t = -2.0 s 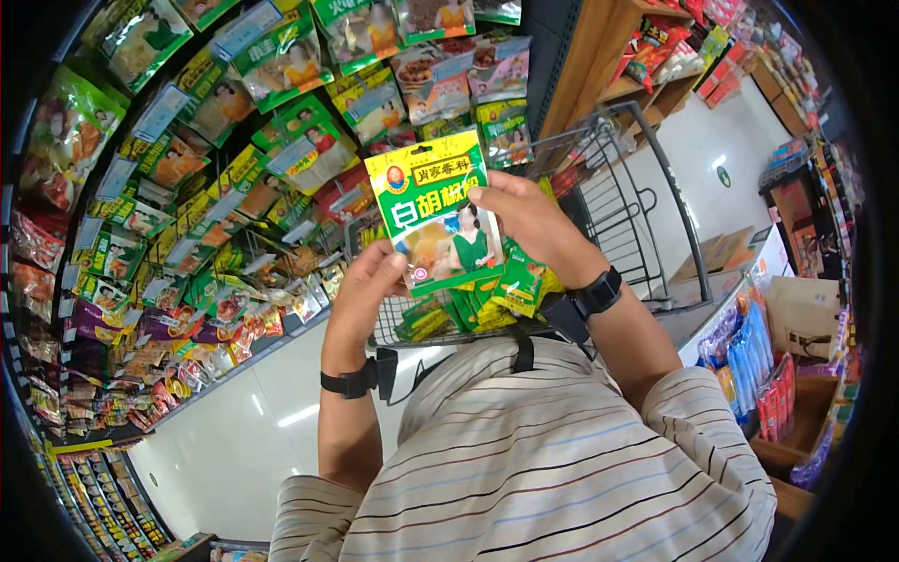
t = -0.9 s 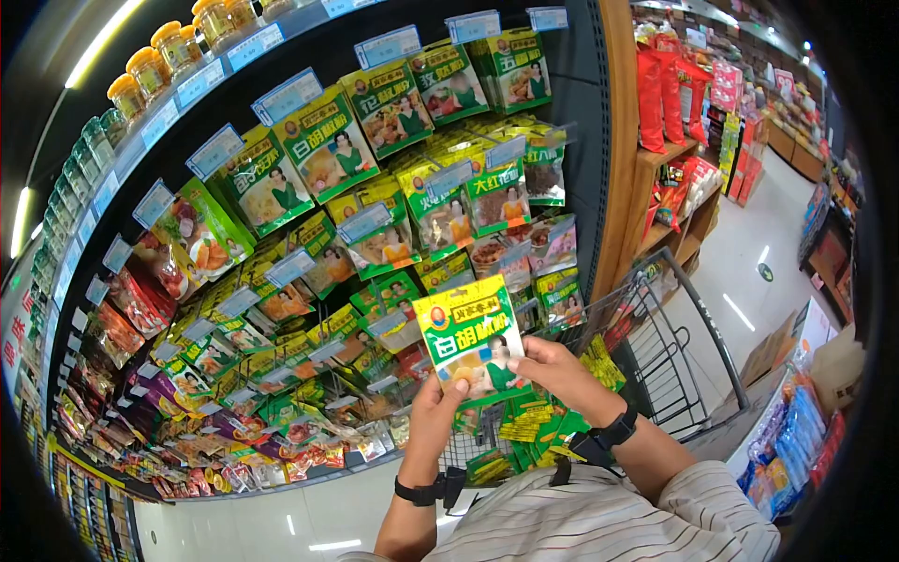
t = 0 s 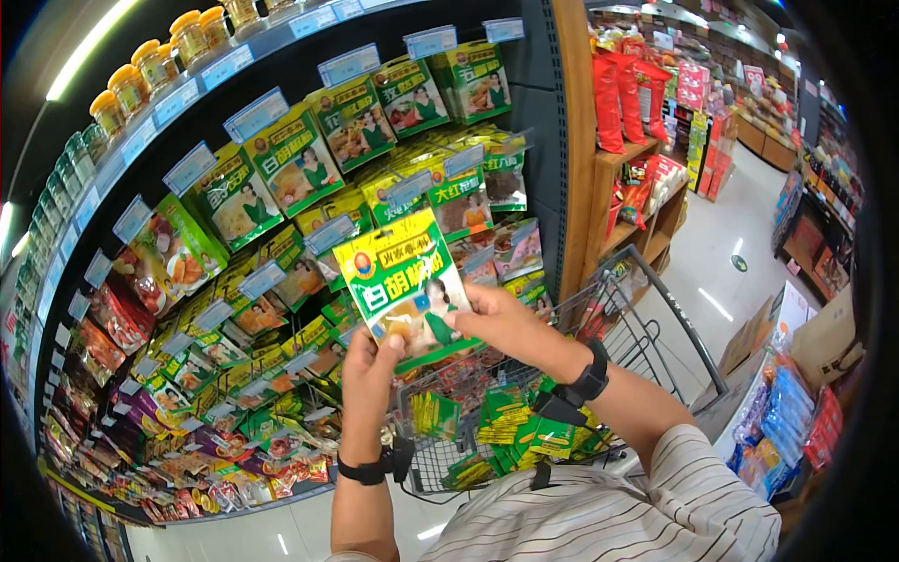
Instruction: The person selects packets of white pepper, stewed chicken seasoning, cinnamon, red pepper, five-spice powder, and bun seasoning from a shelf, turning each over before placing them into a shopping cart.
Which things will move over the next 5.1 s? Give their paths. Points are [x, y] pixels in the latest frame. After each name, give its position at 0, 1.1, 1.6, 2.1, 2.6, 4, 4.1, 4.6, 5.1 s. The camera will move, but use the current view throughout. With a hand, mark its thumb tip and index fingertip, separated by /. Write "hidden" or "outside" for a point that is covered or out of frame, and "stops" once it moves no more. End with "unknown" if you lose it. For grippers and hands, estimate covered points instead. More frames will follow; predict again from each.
white pepper powder packet: [406, 291] [342, 244] [297, 196] [299, 178] [307, 165] hidden hidden hidden hidden
left hand: [396, 337]/[396, 325] [321, 277]/[321, 259] [275, 222]/[279, 214] [274, 207]/[280, 202] [278, 195]/[280, 192] [318, 277]/[311, 263] [365, 318]/[362, 310] [440, 417]/[438, 419] [487, 419]/[484, 419]
right hand: [450, 318]/[432, 303] [372, 266]/[366, 261] [359, 176]/[357, 166] [276, 109]/[280, 106] [267, 92]/[273, 92] [472, 290]/[456, 286] [500, 308]/[483, 308] [555, 355]/[544, 358] [574, 358]/[564, 364]

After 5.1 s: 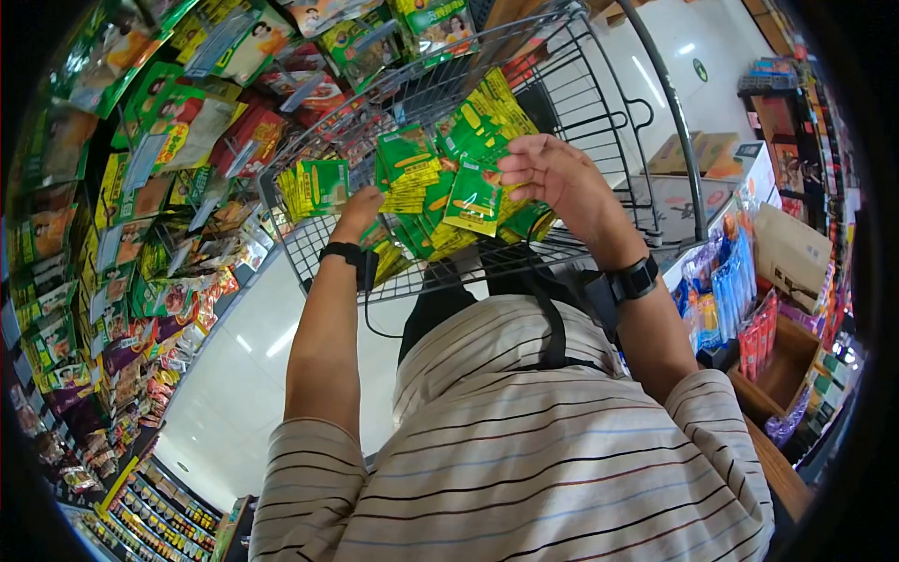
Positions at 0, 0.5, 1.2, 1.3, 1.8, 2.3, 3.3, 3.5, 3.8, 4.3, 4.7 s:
Sichuan pepper powder packet: hidden [413, 149] [413, 150] [412, 150] [439, 144] [395, 199] [288, 213] [269, 211] [195, 218] [39, 264] hidden
left hand: [384, 194]/[380, 191] [422, 181]/[425, 169] [435, 183]/[429, 165] [432, 178]/[425, 161] [424, 151]/[423, 149] [234, 176]/[267, 138] [268, 303]/[272, 273] [261, 310]/[258, 258] [186, 343]/[179, 283] [58, 398]/[40, 334] unknown
right hand: [538, 144]/[516, 148] [551, 139]/[534, 141] [567, 133]/[550, 134] [567, 135]/[550, 136] [522, 152]/[513, 117] [442, 200]/[414, 185] [353, 238]/[341, 229] [339, 235]/[322, 225] [267, 254]/[258, 227] [74, 330]/[103, 251] [39, 240]/[120, 211]

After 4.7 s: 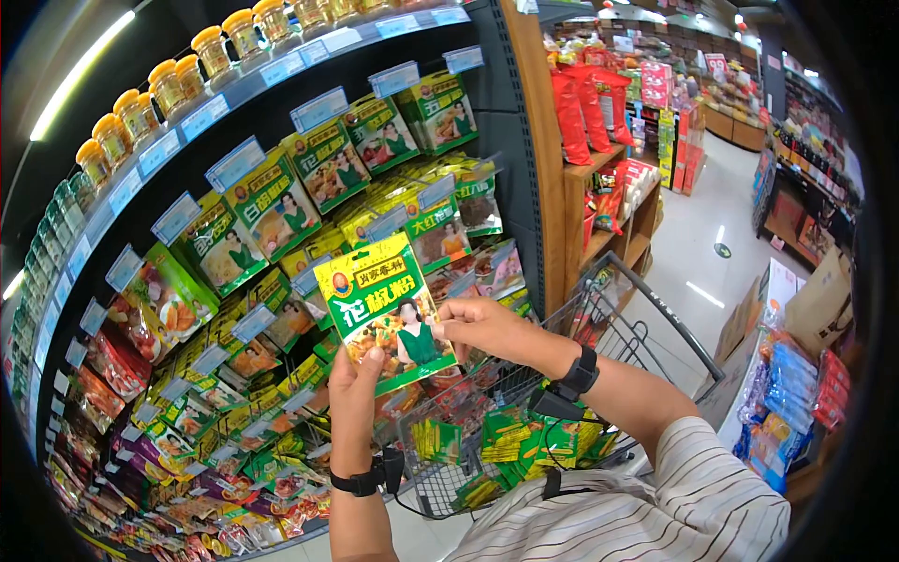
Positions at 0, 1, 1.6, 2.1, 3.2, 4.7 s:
Sichuan pepper powder packet: [385, 313] [443, 239] [346, 195] [338, 185] [335, 160] hidden
left hand: [376, 346]/[374, 329] [424, 264]/[428, 264] [334, 211]/[341, 212] [324, 204]/[328, 203] [324, 181]/[328, 179] [409, 355]/[411, 353]
right hand: [436, 328]/[444, 337] [491, 257]/[498, 267] [382, 158]/[376, 160] [362, 101]/[361, 106] [345, 73]/[343, 80] [543, 346]/[523, 351]

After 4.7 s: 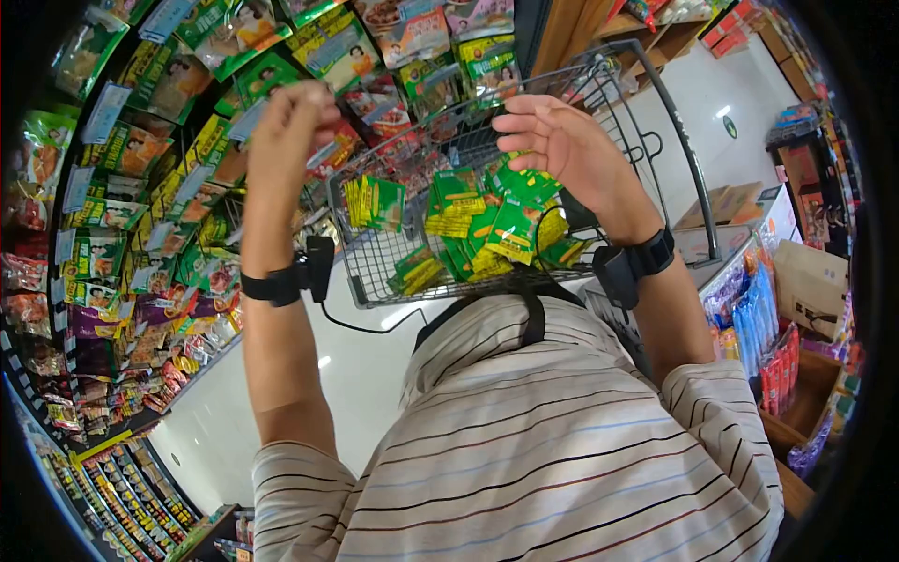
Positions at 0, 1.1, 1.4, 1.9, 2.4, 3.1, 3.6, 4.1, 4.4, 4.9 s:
bun and dumpling seasoning packet: [377, 202] [377, 202] [376, 197] [379, 196] [380, 191] [451, 133] [414, 153] [333, 144] [324, 146] [299, 140]
left hand: [313, 92]/[323, 89] [373, 210]/[365, 204] [374, 210]/[369, 205] [381, 210]/[378, 213] [395, 195]/[398, 197] [351, 143]/[365, 127] [375, 187]/[382, 169] [321, 191]/[324, 168] [314, 195]/[321, 174] [317, 182]/[318, 153]
right hand: [549, 106]/[511, 104] [555, 164]/[535, 166] [562, 159]/[541, 164] [560, 157]/[540, 162] [539, 171]/[527, 168] [471, 142]/[460, 150] [442, 156]/[424, 142] [404, 180]/[391, 175] [400, 178]/[386, 177] [368, 202]/[350, 150]

